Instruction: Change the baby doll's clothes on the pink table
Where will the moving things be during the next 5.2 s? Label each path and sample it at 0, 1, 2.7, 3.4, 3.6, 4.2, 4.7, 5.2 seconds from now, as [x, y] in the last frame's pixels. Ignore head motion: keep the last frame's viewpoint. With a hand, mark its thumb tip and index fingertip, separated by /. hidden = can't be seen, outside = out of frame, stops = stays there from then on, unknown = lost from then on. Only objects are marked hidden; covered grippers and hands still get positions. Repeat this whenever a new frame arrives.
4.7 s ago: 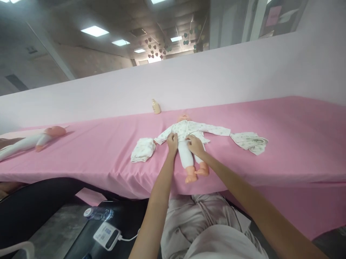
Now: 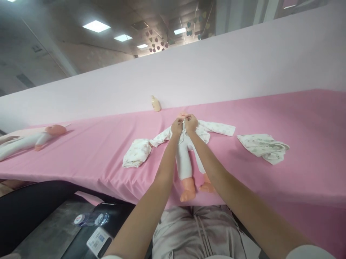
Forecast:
right hand: [187, 119]/[185, 117] [183, 121]/[182, 119] [184, 123]/[182, 122] [190, 123]/[188, 125] [190, 122]/[189, 125] [190, 125]/[188, 125] [190, 123]/[188, 127] [188, 127]/[186, 128]

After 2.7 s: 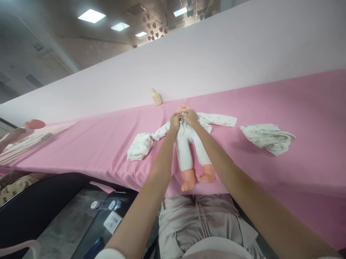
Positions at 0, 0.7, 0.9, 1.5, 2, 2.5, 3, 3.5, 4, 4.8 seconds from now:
right hand: [184, 117]/[182, 116] [190, 117]/[188, 118] [190, 115]/[189, 118] [190, 118]/[188, 118] [190, 117]/[188, 121] [188, 120]/[186, 121] [189, 119]/[186, 120] [190, 123]/[187, 119] stops

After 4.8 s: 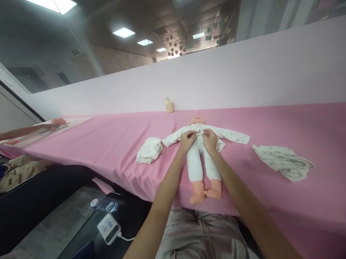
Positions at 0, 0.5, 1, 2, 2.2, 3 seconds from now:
right hand: [205, 134]/[202, 131] [204, 135]/[202, 130] [204, 135]/[204, 128] [203, 130]/[203, 129] [199, 132]/[198, 135] [197, 134]/[196, 136]

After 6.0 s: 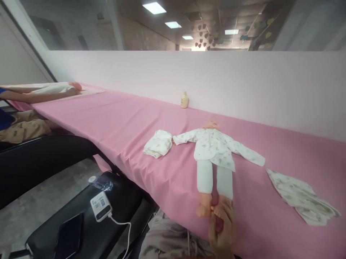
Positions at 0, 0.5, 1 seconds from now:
right hand: [214, 212]/[217, 207] [175, 236]/[174, 242] [206, 241]/[200, 247]

